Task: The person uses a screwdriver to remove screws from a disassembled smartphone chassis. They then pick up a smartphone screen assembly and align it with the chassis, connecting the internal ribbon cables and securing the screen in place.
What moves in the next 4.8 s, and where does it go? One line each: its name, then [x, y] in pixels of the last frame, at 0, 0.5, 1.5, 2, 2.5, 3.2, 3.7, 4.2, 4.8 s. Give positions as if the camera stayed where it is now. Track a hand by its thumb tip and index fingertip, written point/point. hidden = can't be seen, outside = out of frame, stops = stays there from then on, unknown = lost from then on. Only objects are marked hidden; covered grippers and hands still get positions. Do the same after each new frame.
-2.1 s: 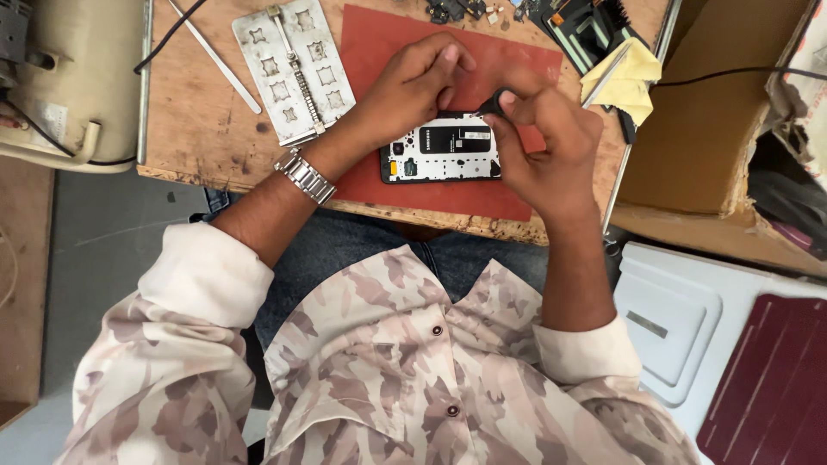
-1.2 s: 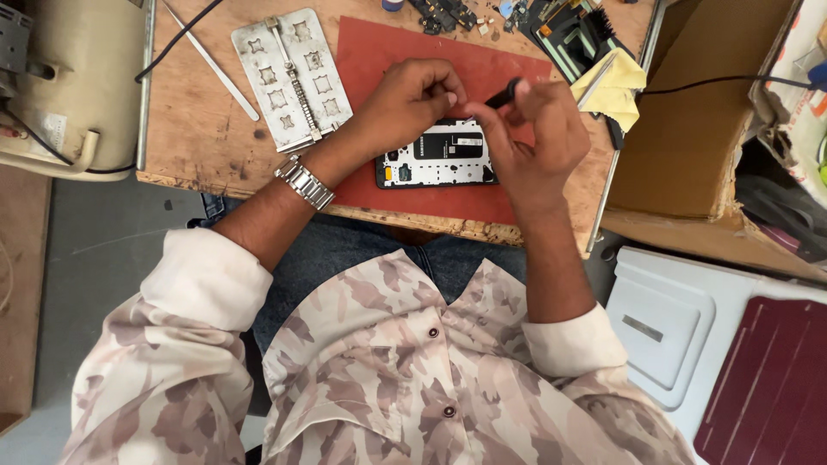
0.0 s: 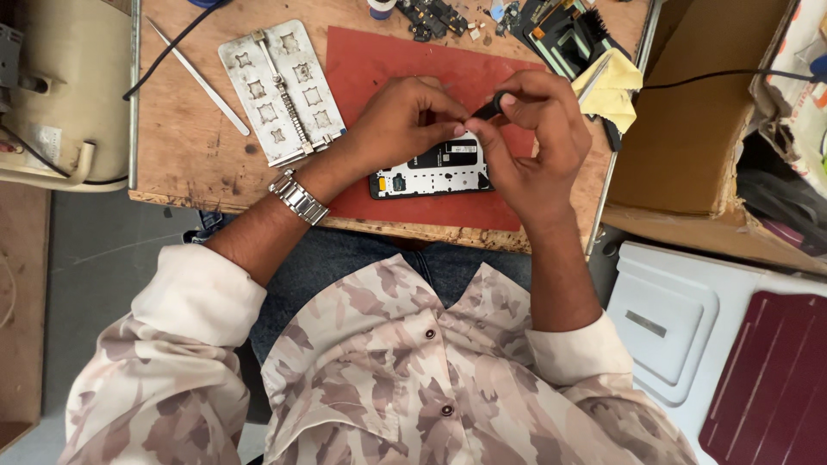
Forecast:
left hand: [463, 133]/[467, 119] [469, 137]/[466, 122] [472, 128]/[475, 110] [474, 135]/[469, 115] [468, 128]/[478, 114] [472, 130]/[476, 114] [453, 130]/[482, 95] [442, 118]/[471, 105] [446, 111]/[463, 102]
right hand: [469, 115]/[509, 112] [474, 114]/[501, 124] [463, 114]/[507, 114] [461, 111]/[502, 124] [457, 120]/[495, 116] [493, 106]/[505, 96] [486, 107]/[514, 110] [475, 110]/[514, 114] [484, 99]/[507, 92]

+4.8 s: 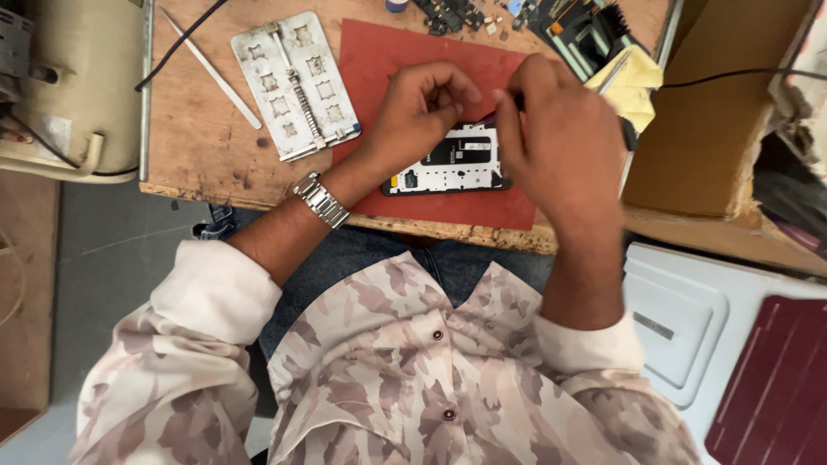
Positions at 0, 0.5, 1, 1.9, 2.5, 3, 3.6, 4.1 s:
black and pink screwdriver: [498, 114] hidden hidden [485, 122] [512, 104] [538, 88] [531, 176] [607, 165]
smartphone chassis: [443, 160] [443, 160] [443, 160] [443, 160] [443, 160] [443, 160] [455, 158] [496, 182]
left hand: [461, 108]/[478, 98] [452, 105]/[465, 97] [450, 104]/[463, 94] [453, 100]/[460, 89] [449, 102]/[459, 91] [448, 106]/[460, 92] [461, 180]/[447, 121] [504, 169]/[503, 131]
right hand: [502, 97]/[526, 90] [506, 111]/[535, 91] [481, 123]/[506, 92] [497, 117]/[461, 84] [492, 116]/[459, 82] [525, 96]/[542, 32] [529, 157]/[542, 128] [563, 164]/[621, 120]

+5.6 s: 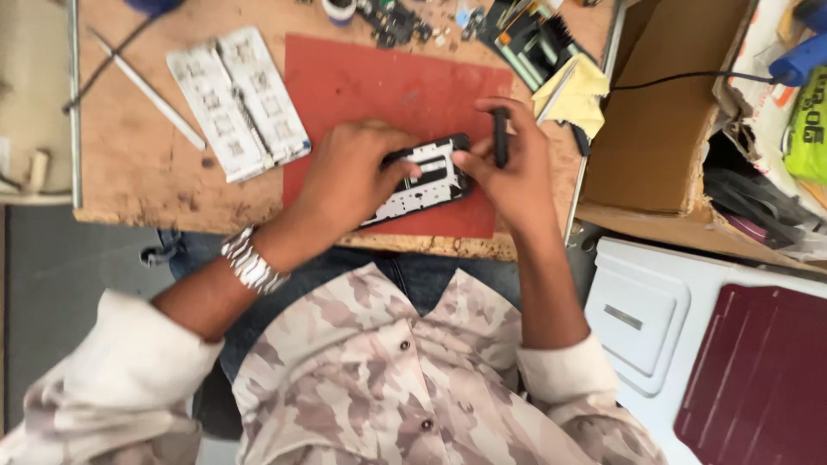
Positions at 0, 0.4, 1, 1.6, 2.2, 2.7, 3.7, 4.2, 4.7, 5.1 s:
black and pink screwdriver: [500, 139] [508, 126] [465, 131] [447, 150] [439, 146] hidden hidden [428, 146] stops
left hand: [423, 166]/[430, 140] [418, 178]/[411, 157] [420, 180]/[425, 152] [420, 179]/[420, 151] [424, 177]/[423, 153] [420, 175]/[413, 148] stops
right hand: [458, 155]/[483, 103] [497, 117]/[515, 113] [452, 137]/[487, 106] [439, 153]/[464, 128] [428, 136]/[450, 141] [439, 149]/[456, 140] [441, 154]/[474, 127] [455, 157]/[442, 138] [447, 153]/[443, 131] [450, 150]/[448, 143]

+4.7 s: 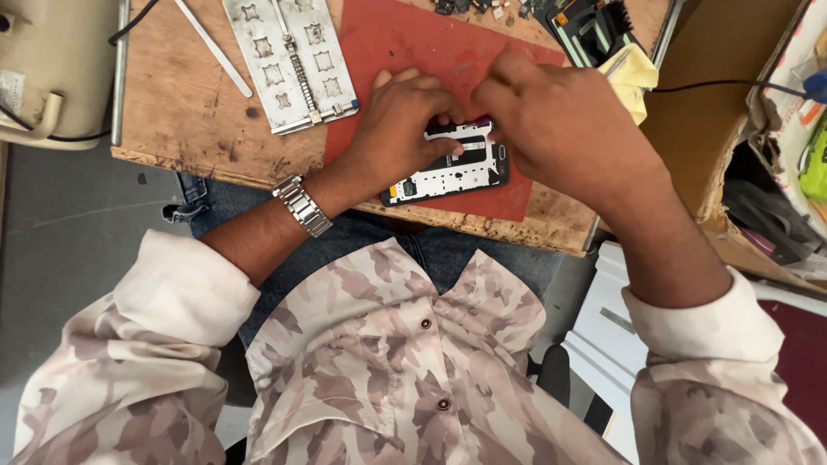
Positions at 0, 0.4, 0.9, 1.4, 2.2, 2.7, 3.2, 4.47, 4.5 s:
black and pink screwdriver: [482, 120] [477, 123] hidden hidden [515, 118] [539, 133] [538, 116] stops
smartphone chassis: [442, 164] [442, 163] [443, 165] [443, 165] [441, 165] [442, 162] [453, 135] [447, 152] [449, 151]
left hand: [457, 154]/[454, 126] [460, 152]/[453, 125] [457, 154]/[452, 127] [456, 154]/[454, 126] [457, 154]/[453, 127] [469, 164]/[458, 119] [466, 149]/[488, 123] [387, 173]/[417, 95] [387, 175]/[418, 92]
right hand: [498, 129]/[498, 105] [501, 127]/[501, 118] [496, 126]/[503, 113] [501, 139]/[490, 124] [518, 128]/[527, 109] [539, 133]/[549, 133] [540, 133]/[571, 104] [480, 169]/[506, 117] [478, 170]/[509, 115]

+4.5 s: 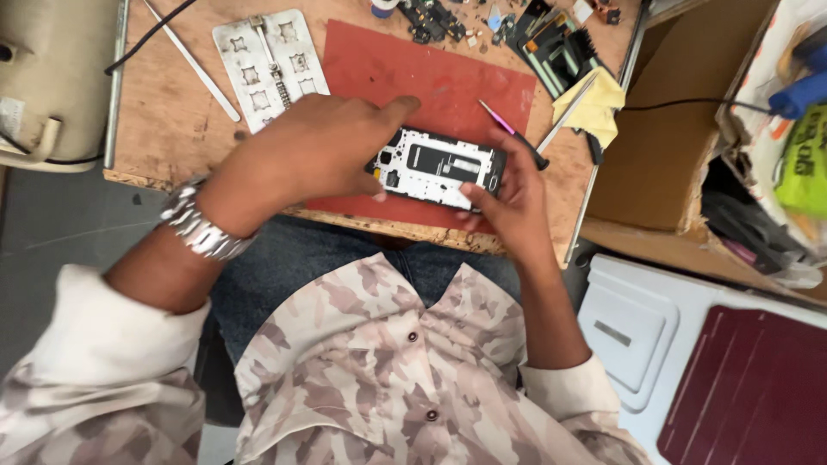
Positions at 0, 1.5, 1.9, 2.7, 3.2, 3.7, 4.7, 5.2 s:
smartphone chassis: [435, 171] [444, 164] [458, 157] [438, 166] [432, 173] [440, 176] [458, 207] [458, 207]
smartphone screen assembly: [556, 53] [551, 44] [557, 32] [566, 26] [556, 32] [561, 71] [554, 177] [580, 179]
left hand: [377, 194]/[405, 118] [387, 144]/[388, 128] [383, 135]/[385, 112] [382, 140]/[384, 109] [381, 140]/[380, 125] [378, 142]/[379, 122] unknown
right hand: [463, 187]/[490, 137] [561, 74]/[585, 43] [557, 74]/[584, 31] [555, 49]/[596, 0] [561, 59]/[572, 52] [547, 81]/[552, 78] [566, 175]/[554, 170] [590, 176]/[577, 170]

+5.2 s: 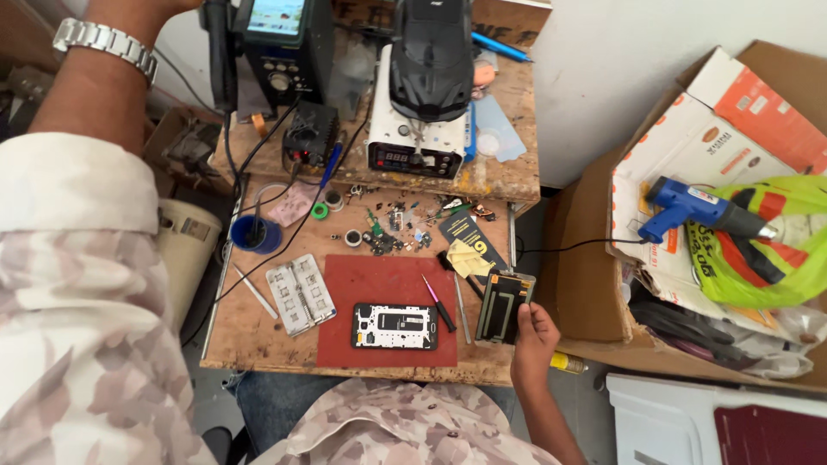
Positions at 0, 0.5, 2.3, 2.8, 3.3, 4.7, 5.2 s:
smartphone screen assembly: [504, 307] [481, 324] [449, 336] [451, 336] [452, 335] [454, 336] [461, 339]
right hand: [525, 306]/[516, 304] [496, 321]/[487, 304] [469, 342]/[439, 316] [469, 344]/[445, 312] [469, 345]/[446, 314] [471, 344]/[449, 314] [489, 321]/[447, 324]

